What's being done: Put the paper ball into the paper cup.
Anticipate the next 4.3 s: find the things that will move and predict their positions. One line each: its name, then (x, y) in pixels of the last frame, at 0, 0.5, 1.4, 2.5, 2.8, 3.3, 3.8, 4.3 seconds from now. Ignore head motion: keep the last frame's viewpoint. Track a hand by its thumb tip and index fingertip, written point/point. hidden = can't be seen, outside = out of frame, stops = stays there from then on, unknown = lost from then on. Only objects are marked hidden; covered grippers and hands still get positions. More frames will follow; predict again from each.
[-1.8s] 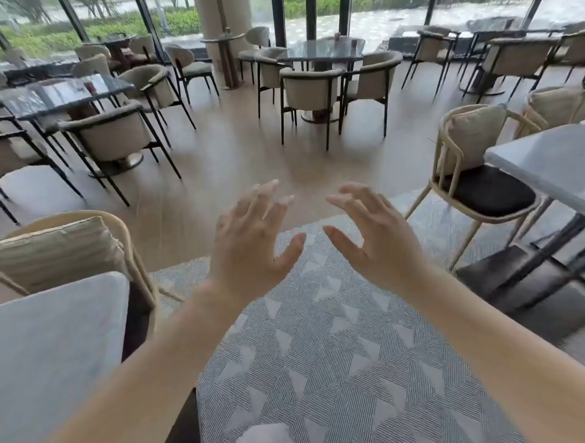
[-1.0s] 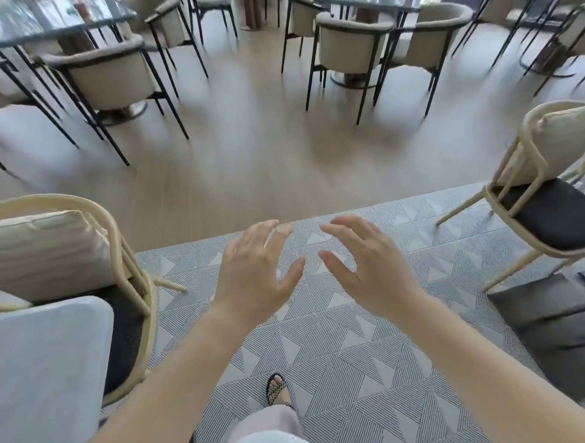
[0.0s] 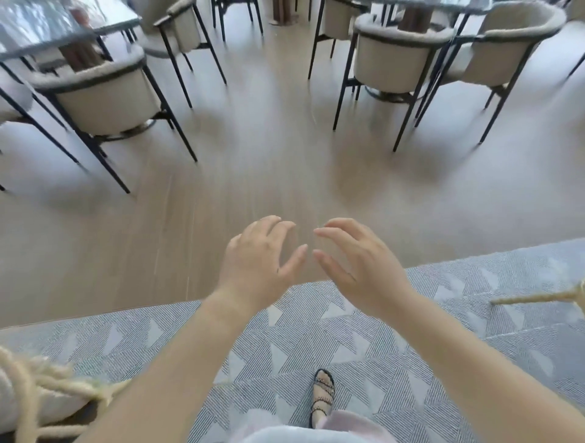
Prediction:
left hand: (305, 246)/(293, 223) (262, 165)/(256, 155) (197, 61)/(194, 62) outside outside outside outside outside
right hand: (317, 252)/(316, 234) (282, 169)/(278, 159) (203, 58)/(203, 58) outside outside outside outside outside

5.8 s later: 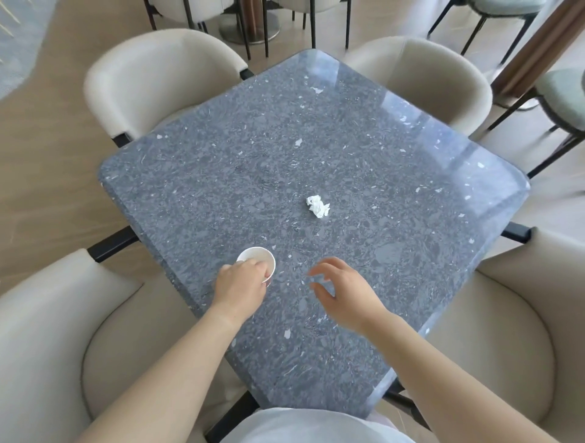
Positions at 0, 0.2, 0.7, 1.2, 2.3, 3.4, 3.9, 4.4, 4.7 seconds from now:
red paper cup: (257, 265) (296, 262) (324, 255) (320, 270) (320, 270) (320, 270) (320, 270) (321, 267) (324, 273)
crumpled white paper ball: (318, 206) (318, 206) (318, 206) (318, 206) (319, 208) (328, 250) (318, 273) stops
left hand: (264, 276)/(265, 272) (284, 266)/(286, 266) (303, 278)/(312, 274) (325, 241)/(317, 235) (314, 208)/(320, 192) (317, 254)/(321, 246) (305, 273)/(310, 260) (310, 277)/(309, 271) (314, 282)/(312, 277)
right hand: (313, 282)/(307, 272) (325, 274)/(320, 263) (351, 266)/(346, 252) (350, 239)/(346, 228) (322, 210)/(325, 201) (344, 252)/(342, 252) (333, 275)/(328, 262) (336, 285)/(332, 272) (334, 289)/(335, 278)

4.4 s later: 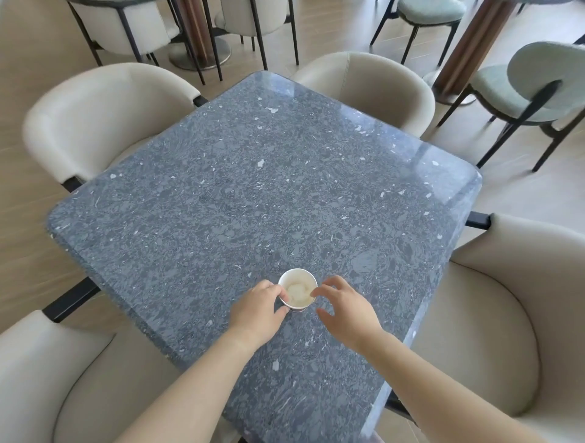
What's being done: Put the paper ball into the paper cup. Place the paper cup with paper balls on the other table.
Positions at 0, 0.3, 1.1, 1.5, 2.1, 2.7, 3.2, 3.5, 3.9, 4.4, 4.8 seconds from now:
red paper cup: (298, 290) (302, 295) (331, 324) (393, 362) outside outside outside outside outside outside outside
crumpled white paper ball: (297, 294) (301, 297) (332, 323) (397, 360) outside outside outside outside outside outside outside
left hand: (288, 302)/(287, 296) (293, 308)/(291, 302) (322, 333)/(322, 320) (388, 373)/(384, 362) outside outside outside outside outside outside outside
right hand: (316, 306)/(310, 293) (314, 311)/(313, 299) (346, 341)/(345, 335) (409, 386)/(410, 378) outside outside outside outside outside outside outside

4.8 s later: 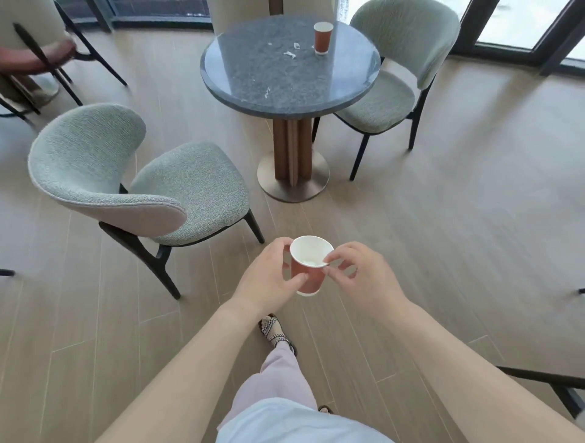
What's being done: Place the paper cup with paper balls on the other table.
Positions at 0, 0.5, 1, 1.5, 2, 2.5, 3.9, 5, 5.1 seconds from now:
red paper cup: (311, 263) (292, 161) (296, 138) (288, 190) (285, 235) (287, 238) stops
crumpled white paper ball: (311, 260) (292, 164) (295, 143) (288, 193) (285, 236) stops
small white paper scrap: (266, 256) (266, 256) (266, 256) (266, 256) (266, 256) (266, 256) (262, 253) (281, 250) (280, 245)
left hand: (308, 274)/(298, 243) (301, 171)/(287, 149) (308, 143)/(291, 132) (287, 198)/(282, 187) (279, 239)/(281, 236) (284, 243)/(283, 239) (269, 261)/(270, 253) (281, 249)/(284, 248) (281, 245)/(283, 243)
right hand: (324, 271)/(323, 265) (302, 170)/(300, 166) (308, 145)/(305, 143) (297, 195)/(295, 194) (291, 237)/(291, 236) (292, 239)/(291, 239) (298, 254)/(291, 252) (300, 250)/(298, 250) (301, 247)/(299, 247)

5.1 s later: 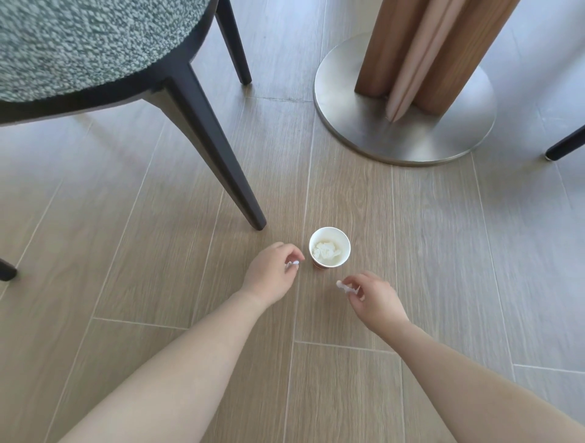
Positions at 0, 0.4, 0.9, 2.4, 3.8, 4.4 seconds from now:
twisted white paper scrap: (346, 287) (356, 240) (333, 260) hidden hidden hidden
left hand: (296, 262)/(303, 261) (337, 250)/(346, 245) (316, 266)/(319, 251) unknown
right hand: (349, 289)/(344, 285) (356, 247)/(355, 240) (338, 252)/(339, 239) unknown

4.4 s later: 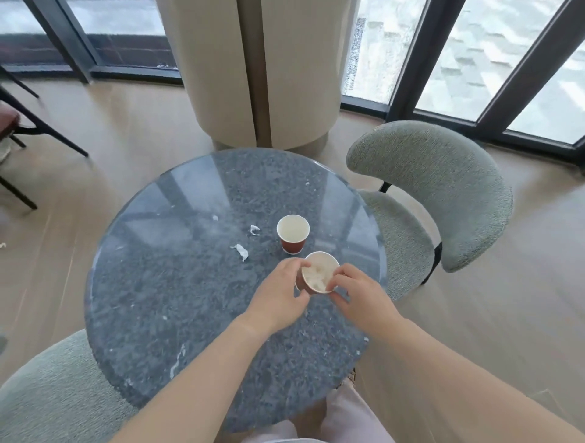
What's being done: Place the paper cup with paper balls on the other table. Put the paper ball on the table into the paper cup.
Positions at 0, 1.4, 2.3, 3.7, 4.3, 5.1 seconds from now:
red paper cup: (318, 273) (308, 219) (299, 224) stops
crumpled white paper ball: (316, 277) (305, 225) hidden hidden hidden hidden
red paper cup: (293, 234) (263, 248) (264, 259) (264, 259) (264, 259) (259, 264)
small curled paper scrap: (255, 230) (255, 230) (255, 230) (256, 227) (266, 239) hidden
left hand: (304, 290)/(310, 263) (266, 255)/(268, 253) (236, 238)/(238, 233) (233, 236)/(236, 233) (258, 262)/(257, 252) (243, 253)/(248, 243)
right hand: (331, 294)/(330, 289) (317, 229)/(313, 229) (270, 212)/(264, 210) (254, 221)/(252, 222) (264, 237)/(259, 233) (275, 215)/(269, 210)

